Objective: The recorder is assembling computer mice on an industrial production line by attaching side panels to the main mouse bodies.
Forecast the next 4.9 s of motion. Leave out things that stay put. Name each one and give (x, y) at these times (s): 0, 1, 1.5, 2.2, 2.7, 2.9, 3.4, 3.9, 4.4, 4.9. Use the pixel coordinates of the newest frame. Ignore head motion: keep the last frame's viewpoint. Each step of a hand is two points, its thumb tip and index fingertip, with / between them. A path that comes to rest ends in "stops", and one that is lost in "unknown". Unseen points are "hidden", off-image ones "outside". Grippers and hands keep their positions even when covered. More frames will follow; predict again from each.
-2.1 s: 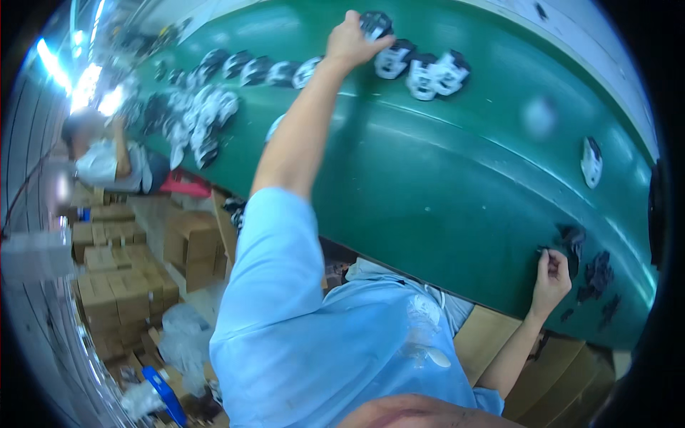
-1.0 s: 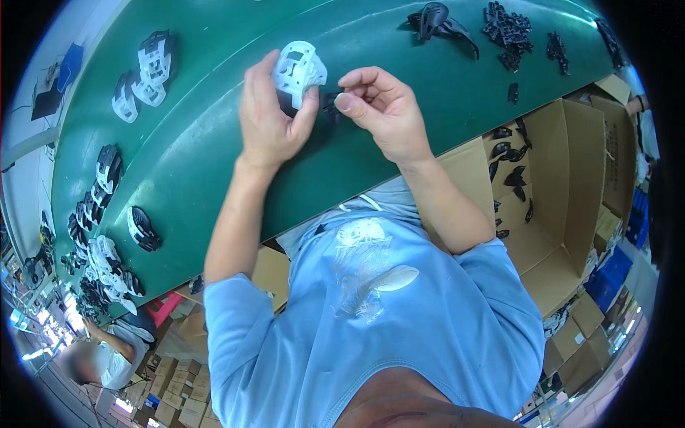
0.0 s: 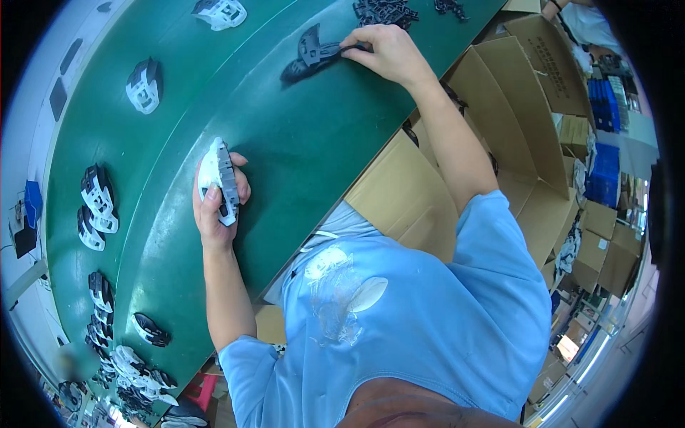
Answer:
white and black mouse body: (219, 180) (200, 158) (217, 138) (225, 155) (254, 167) (254, 168) (120, 187) stops
white and black mouse body: (101, 291) (101, 291) (101, 291) (101, 291) (101, 291) (101, 291) (101, 291) (76, 263) (189, 188) (217, 145)
small black button piece: hidden hidden hidden hidden hidden hidden hidden (433, 34) (274, 147) (272, 160)
black side panel: (340, 49) (215, 112) (222, 118) (228, 137) (258, 163) (258, 165) hidden hidden hidden hidden
left hand: (215, 187)/(224, 143) (172, 163)/(193, 116) (175, 145)/(206, 115) (202, 165)/(223, 135) (260, 159)/(243, 141) (259, 157)/(244, 152) (102, 165)/(84, 172) (85, 243)/(82, 253) (203, 189)/(160, 173) (241, 150)/(205, 136)
right hand: (345, 53)/(347, 42) (250, 135)/(245, 120) (254, 155)/(241, 129) (259, 184)/(237, 142) (272, 184)/(258, 146) (267, 188)/(255, 150) (403, 30)/(407, 23) (438, 35)/(435, 29) (282, 144)/(279, 136) (275, 158)/(272, 141)

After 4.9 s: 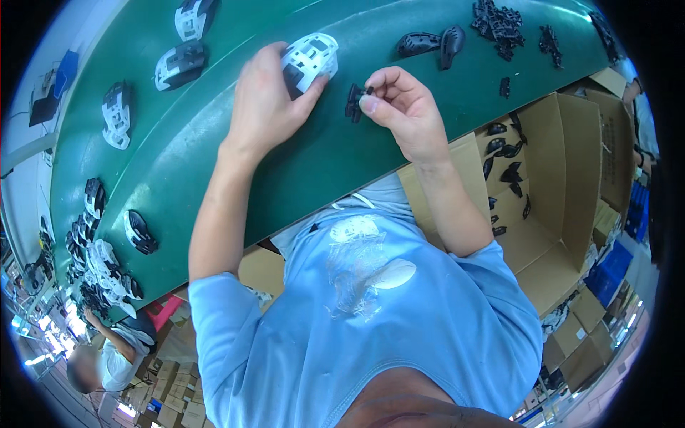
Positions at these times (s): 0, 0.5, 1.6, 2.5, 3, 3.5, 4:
white and black mouse body: (308, 62) (323, 75) (323, 88) (311, 83) (315, 81) (364, 96) (356, 109)
small black button piece: (355, 102) (333, 99) hidden hidden hidden hidden hidden
black side panel: (451, 46) (451, 46) (432, 53) (340, 63) (339, 66) (351, 95) hidden
left hand: (319, 82)/(288, 54) (320, 83)/(304, 62) (322, 98)/(320, 68) (273, 68)/(317, 55) (301, 75)/(310, 71) (358, 98)/(347, 68) (377, 138)/(355, 87)
right hand: (360, 101)/(363, 84) (338, 104)/(351, 90) (454, 70)/(452, 56) (357, 108)/(351, 77) (345, 131)/(349, 75) (348, 123)/(355, 77) (425, 110)/(430, 77)

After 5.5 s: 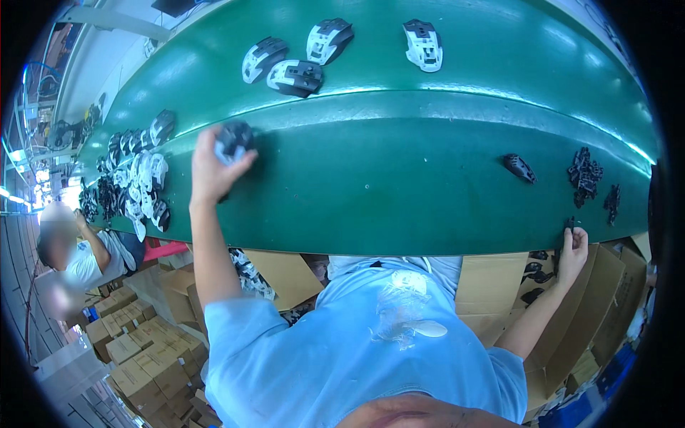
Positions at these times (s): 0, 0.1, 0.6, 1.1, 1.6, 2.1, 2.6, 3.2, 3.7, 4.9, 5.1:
white and black mouse body: (329, 41) (329, 41) (322, 32) (366, 66) (339, 40) (371, 47) (445, 155) (447, 156) (441, 161) (451, 147) (449, 146)
white and black mouse body: (232, 142) (242, 156) stops
small black button piece: (570, 224) (572, 224) (580, 227) (513, 193) (491, 183) (493, 209) (455, 175) (462, 178) hidden hidden hidden
black side panel: (519, 167) (519, 167) (519, 167) (519, 167) (519, 167) (519, 167) (519, 167) (519, 167) (516, 162) (473, 147) (472, 143)
left hand: (250, 151)/(224, 125) (257, 168)/(232, 139) (334, 47)/(295, 30) (372, 53)/(359, 25) (358, 49)/(330, 15) (376, 51)/(368, 30) (440, 120)/(452, 122) (458, 168)/(450, 127) (445, 161)/(460, 139) (443, 131)/(440, 118) (448, 136)/(442, 118)
right hand: (568, 228)/(570, 227) (569, 228)/(572, 227) (575, 228)/(579, 221) (502, 199)/(502, 186) (492, 182)/(494, 176) (490, 205)/(502, 187) (457, 174)/(474, 162) (449, 182)/(465, 174) (519, 167)/(526, 152) (470, 173)/(477, 155) (470, 171)/(477, 153)

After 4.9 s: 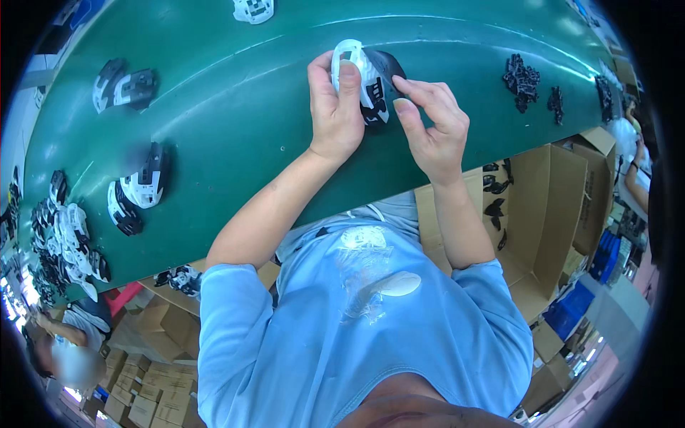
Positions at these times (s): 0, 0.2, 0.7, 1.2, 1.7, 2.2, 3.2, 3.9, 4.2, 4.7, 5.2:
white and black mouse body: (361, 80) (359, 79) (341, 74) (366, 94) (325, 13) outside (345, 16) (351, 18) (356, 18) (357, 20) outside
black side panel: (386, 71) (383, 68) (369, 66) (401, 103) hidden hidden hidden hidden hidden hidden hidden
bunch of black side panels: hidden hidden hidden hidden hidden hidden (464, 184) (462, 174) (461, 176) (471, 178) (539, 181)
left hand: (346, 64)/(341, 53) (353, 68)/(343, 52) (319, 67)/(331, 55) (388, 92)/(388, 71) (350, 7)/outside outside (371, 23)/(364, 12) (376, 26)/(372, 16) (380, 27)/(375, 16) (378, 27)/(376, 16) outside
right hand: (391, 101)/(394, 79) (391, 99)/(393, 77) (354, 119)/(378, 66) (364, 123)/(389, 87) (464, 156)/(486, 141) (442, 238)/(461, 247) (485, 155)/(493, 148) (441, 174)/(446, 166) (440, 177)/(439, 170) (456, 182)/(455, 167) (529, 190)/(534, 171)

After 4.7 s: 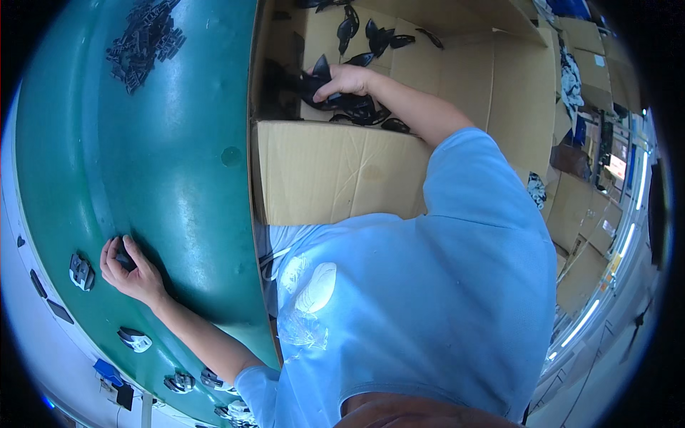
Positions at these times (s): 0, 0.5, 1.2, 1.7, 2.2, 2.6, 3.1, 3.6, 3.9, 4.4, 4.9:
white and black mouse body: (123, 255) (98, 308) stops
white and black mouse body: (225, 380) (225, 380) (225, 380) (221, 365) (184, 296) (176, 301) (165, 307) (163, 299) (167, 285) (177, 302) (177, 296)
small black button piece: hidden hidden hidden hidden hidden hidden (135, 153) (189, 301) (183, 283) hidden hidden
bunch of black side panels: (314, 83) (326, 13) (126, 147) (127, 148) (121, 159) stops
black side panel: hidden hidden hidden hidden (157, 142) (157, 142) (157, 142) (157, 142) (157, 142) (164, 134) (198, 132)
left hand: (124, 238)/(115, 239) (139, 375)/(119, 360) outside (228, 356)/(215, 370) (201, 303)/(171, 288) (191, 286)/(160, 291) (171, 298)/(151, 314) (166, 311)/(151, 287) (170, 305)/(155, 276) (175, 318)/(163, 272) (178, 310)/(161, 266)
right hand: (315, 101)/(301, 85) (338, 34)/(315, 1) (149, 130)/(110, 134) (156, 133)/(94, 130) (192, 64)/(181, 53) (131, 57)/(142, 36) (141, 162)/(136, 152) (190, 301)/(180, 293) (184, 284)/(179, 273) (181, 113)/(171, 105) (207, 125)/(196, 113)

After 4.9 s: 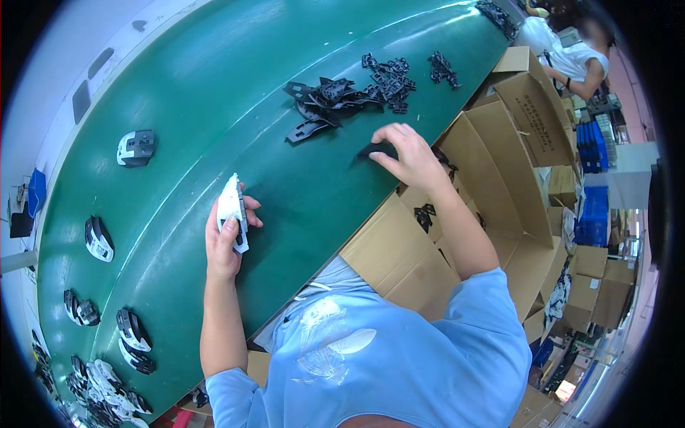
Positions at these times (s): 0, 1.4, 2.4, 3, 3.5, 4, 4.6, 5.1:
white and black mouse body: (233, 212) (222, 213) (224, 213) (259, 209) (242, 167) (128, 118) stops
white and black mouse body: (133, 328) (133, 328) (133, 328) (133, 328) (133, 328) (133, 328) (184, 269) (155, 244)
small black button piece: hidden hidden hidden hidden hidden (400, 60) (328, 155) (284, 220)
black side panel: (377, 151) (239, 194) (251, 193) (267, 203) hidden hidden hidden hidden
left hand: (232, 218)/(239, 183) (216, 205)/(229, 190) (229, 202)/(232, 190) (276, 212)/(248, 178) (243, 157)/(226, 153) (208, 244)/(175, 235) (207, 279)/(194, 252) (177, 244)/(147, 231)
right hand: (374, 154)/(379, 142) (265, 217)/(253, 196) (268, 223)/(259, 200) (274, 222)/(259, 183) (309, 177)/(308, 151) (396, 60)/(401, 54) (330, 163)/(334, 162) (284, 224)/(282, 217)

